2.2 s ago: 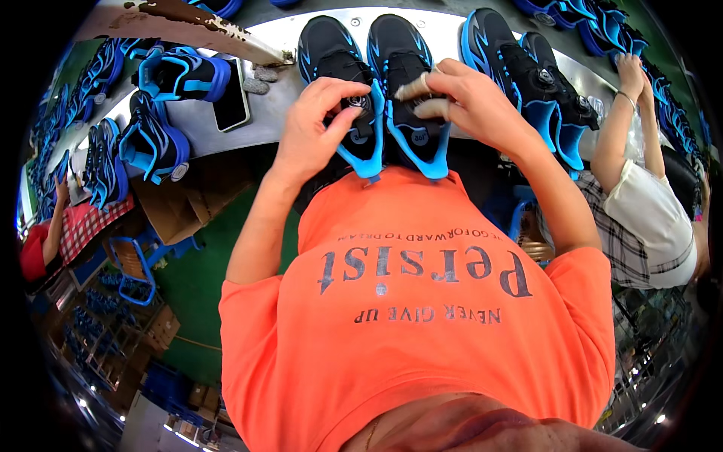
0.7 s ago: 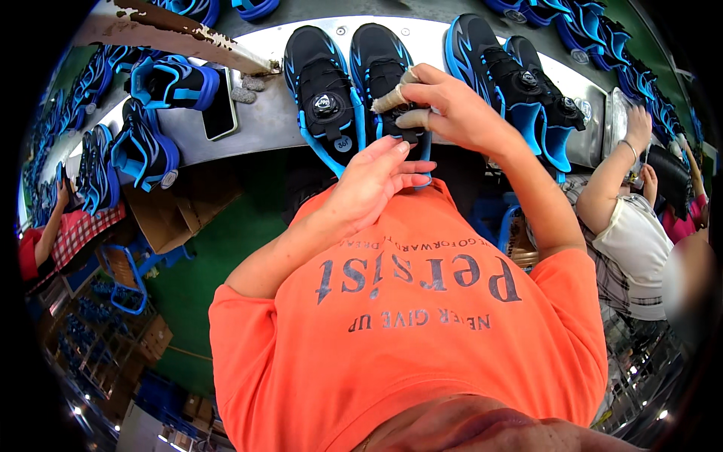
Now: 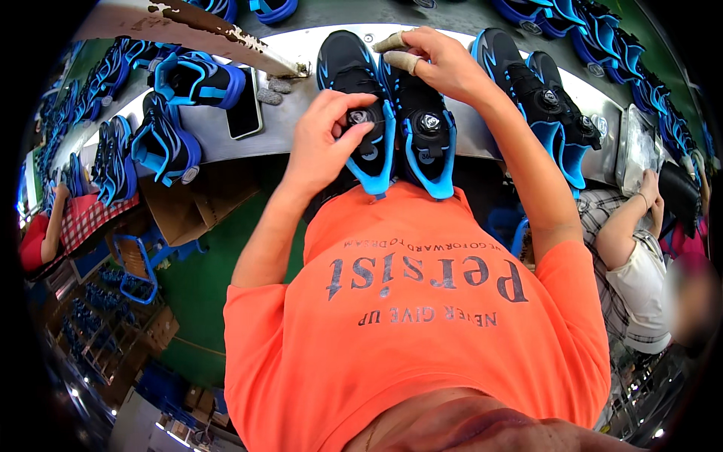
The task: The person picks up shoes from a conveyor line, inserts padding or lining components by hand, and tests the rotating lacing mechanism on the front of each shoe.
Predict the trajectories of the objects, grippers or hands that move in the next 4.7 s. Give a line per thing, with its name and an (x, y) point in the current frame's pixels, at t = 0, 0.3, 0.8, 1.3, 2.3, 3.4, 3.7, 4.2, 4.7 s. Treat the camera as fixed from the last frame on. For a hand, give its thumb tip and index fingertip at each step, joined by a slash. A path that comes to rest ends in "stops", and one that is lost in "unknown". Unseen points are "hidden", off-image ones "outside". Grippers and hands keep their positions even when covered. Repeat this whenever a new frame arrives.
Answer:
black and blue dial-lace sneaker: (356, 107) (352, 108) (353, 110) (346, 109) (343, 110) (335, 108) (333, 104) (345, 108) (353, 96)
left hand: (367, 130)/(369, 101) (365, 135)/(367, 96) (356, 128)/(359, 89) (338, 162)/(342, 149) (356, 121)/(335, 107) (338, 158)/(356, 147) (337, 162)/(355, 143) (396, 182)/(401, 151) (424, 154)/(411, 153)
right hand: (392, 56)/(386, 44) (362, 50)/(359, 38) (363, 61)/(357, 52) (364, 105)/(340, 93) (359, 144)/(342, 94) (348, 129)/(330, 106) (362, 136)/(325, 107) (423, 143)/(407, 114) (448, 86)/(440, 62)

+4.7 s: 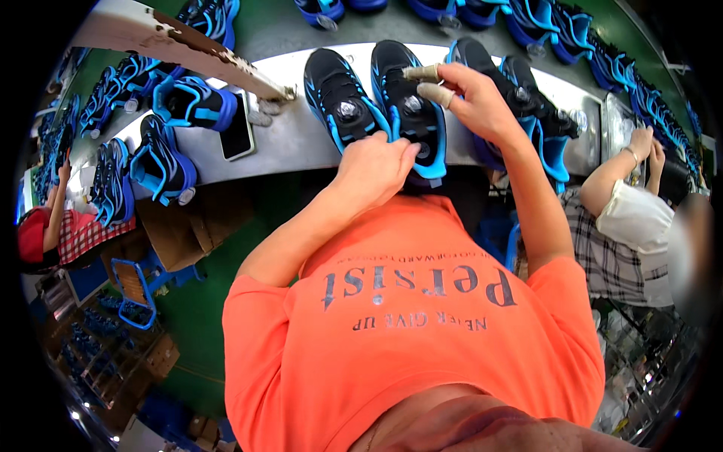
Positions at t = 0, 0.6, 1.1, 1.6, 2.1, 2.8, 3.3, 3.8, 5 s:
black and blue dial-lace sneaker: (342, 104) (329, 88) (321, 70) (248, 32) stops
black and blue dial-lace sneaker: (409, 111) (401, 120) (384, 98) (276, 21) stops
black and blue dial-lace sneaker: (320, 11) outside outside (371, 37) (333, 146) (331, 146) (328, 138) stops
black and blue dial-lace sneaker: (365, 5) outside outside (461, 18) (401, 138) (395, 139) (389, 143) (386, 142) (403, 133)
left hand: (410, 154)/(399, 158) (376, 150)/(363, 154) (362, 116)/(354, 122) (315, 72)/(303, 42) (334, 145)/(333, 115) (340, 173)/(365, 148) (325, 151)/(352, 148) (329, 156)/(362, 142) (338, 160)/(345, 146)
right hand: (423, 89)/(415, 71) (310, 15)/outside outside (429, 90)/(442, 71) (426, 151)/(409, 111) (420, 162)/(396, 138) (401, 174)/(391, 167) (389, 178)/(369, 168) (404, 155)/(393, 132)

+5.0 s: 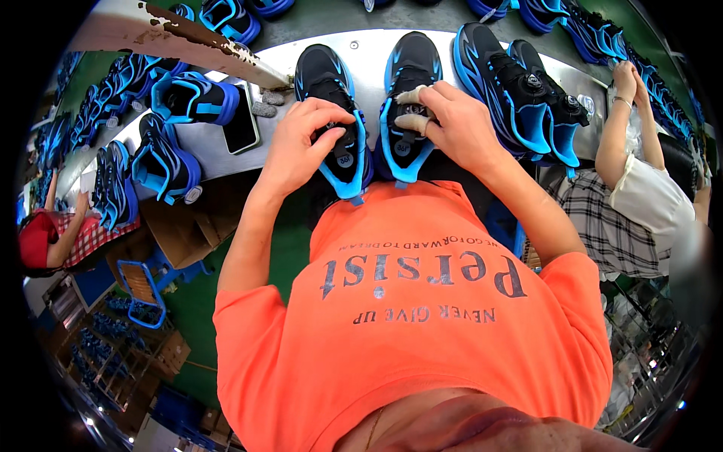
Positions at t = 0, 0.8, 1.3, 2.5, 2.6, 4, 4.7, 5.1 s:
black and blue dial-lace sneaker: (331, 116) (349, 78) (349, 78) (349, 78) (349, 78) (349, 78) (349, 78) (367, 102)
black and blue dial-lace sneaker: (409, 105) (412, 83) (421, 80) (431, 81) (432, 83) (445, 90) (446, 99) (425, 93)
left hand: (343, 135)/(349, 121) (418, 115)/(423, 119) (425, 110)/(428, 113) (439, 114)/(443, 116) (441, 115)/(445, 118) (445, 123)/(452, 127) (447, 115)/(444, 93) (363, 125)/(356, 109)
right hand: (411, 127)/(399, 104) (412, 105)/(400, 87) (419, 99)/(410, 80) (433, 107)/(418, 92) (432, 108)/(419, 96) (441, 113)/(427, 88) (429, 61)/(429, 41) (366, 48)/(359, 24)

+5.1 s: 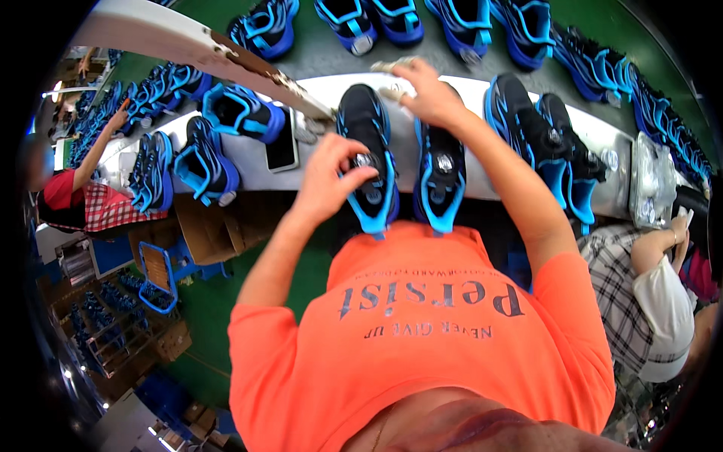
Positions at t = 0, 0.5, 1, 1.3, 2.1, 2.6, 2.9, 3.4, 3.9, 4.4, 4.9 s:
black and blue dial-lace sneaker: (367, 158) (373, 161) (371, 161) (369, 164) (374, 163) (359, 152) (359, 150) (357, 151) (343, 147) (343, 147) (351, 151)
left hand: (367, 173)/(363, 156) (376, 165)/(382, 138) (374, 177)/(381, 149) (371, 183)/(385, 158) (356, 178)/(377, 190) (362, 180)/(374, 182) (367, 177)/(379, 177) (368, 174)/(380, 177) (364, 207)/(370, 170) (345, 198)/(361, 201) (366, 176)/(380, 176)
right hand: (382, 93)/(378, 66) (343, 124)/(336, 99) (347, 116)/(334, 97) (350, 114)/(334, 97) (350, 110)/(336, 92) (359, 111)/(339, 96) (373, 166)/(352, 146) (372, 164)/(354, 144) (395, 213)/(359, 204) (383, 146)/(357, 129) (373, 161)/(355, 142)

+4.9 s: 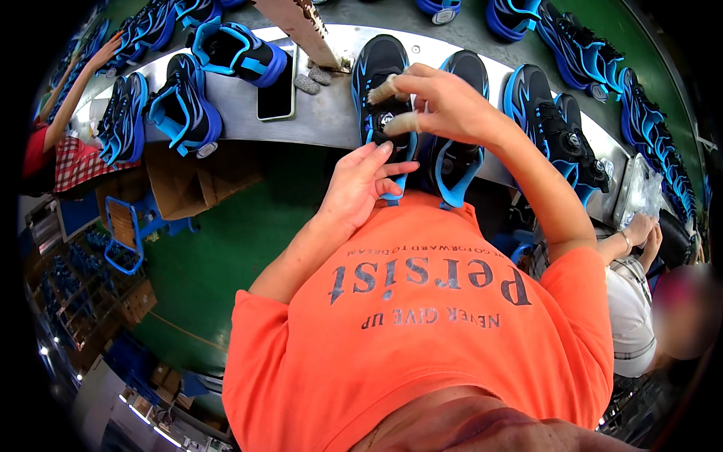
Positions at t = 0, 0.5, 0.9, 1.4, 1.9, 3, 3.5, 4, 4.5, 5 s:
black and blue dial-lace sneaker: (384, 115) (383, 110) (383, 112) (392, 99) (413, 46) outside stops
black and blue dial-lace sneaker: (458, 133) (458, 133) (458, 133) (458, 133) (481, 76) outside stops
black and blue dial-lace sneaker: hidden hidden hidden outside outside hidden (423, 40) (409, 123) (396, 123) (396, 122)
black and blue dial-lace sneaker: hidden hidden hidden outside outside hidden (517, 38) (465, 133) stops
black and blue dial-lace sneaker: (438, 8) (438, 8) (438, 8) (438, 8) outside (537, 6) stops
black and blue dial-lace sneaker: (512, 16) (512, 16) (512, 16) (512, 16) outside (572, 18) stops
left hand: (386, 143)/(397, 144) (390, 141)/(402, 143) (387, 144)/(398, 144) (404, 182)/(409, 158) (442, 96)/(431, 108) (393, 129)/(394, 101) (358, 111)/(354, 79) (416, 126)/(434, 100) (388, 156)/(416, 146) (389, 160)/(418, 133)
right hand: (398, 129)/(381, 105) (395, 138)/(380, 124) (391, 136)/(379, 111) (404, 39)/(408, 17) (497, 22)/(519, 24) outside (442, 148)/(453, 116) (473, 146)/(470, 108) (470, 167)/(460, 145) (455, 181)/(447, 156)

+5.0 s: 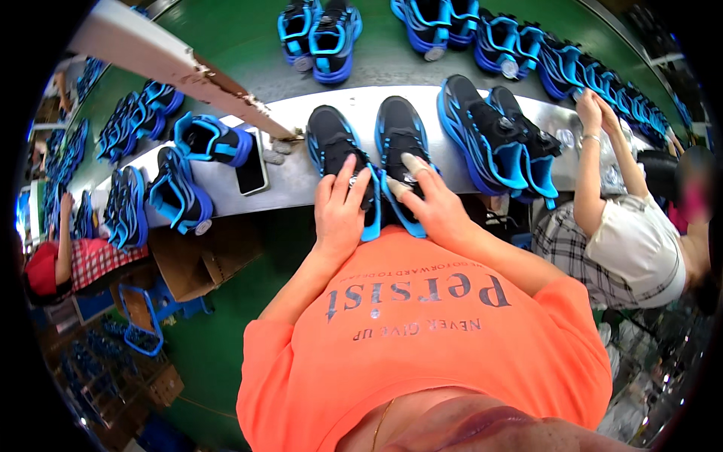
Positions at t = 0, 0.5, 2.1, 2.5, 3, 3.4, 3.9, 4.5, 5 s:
black and blue dial-lace sneaker: (345, 167) (352, 164) (361, 159) stops
black and blue dial-lace sneaker: (406, 162) (411, 161) (420, 155) (421, 157) (422, 157) (421, 156) (422, 156) (421, 158) (423, 162)
left hand: (353, 201)/(366, 171) (360, 168)/(362, 161) (432, 189)/(437, 193) (432, 183)/(438, 189) (432, 185)/(439, 190) (432, 183)/(438, 188) (428, 184)/(436, 188) (433, 200)/(440, 206) (373, 175)/(374, 144)
right hand: (411, 200)/(395, 181) (408, 177)/(391, 171) (431, 176)/(417, 154) (430, 175)/(418, 154) (432, 176)/(416, 157) (427, 179)/(416, 163) (430, 176)/(413, 158) (426, 173)/(421, 151) (343, 132)/(332, 102)

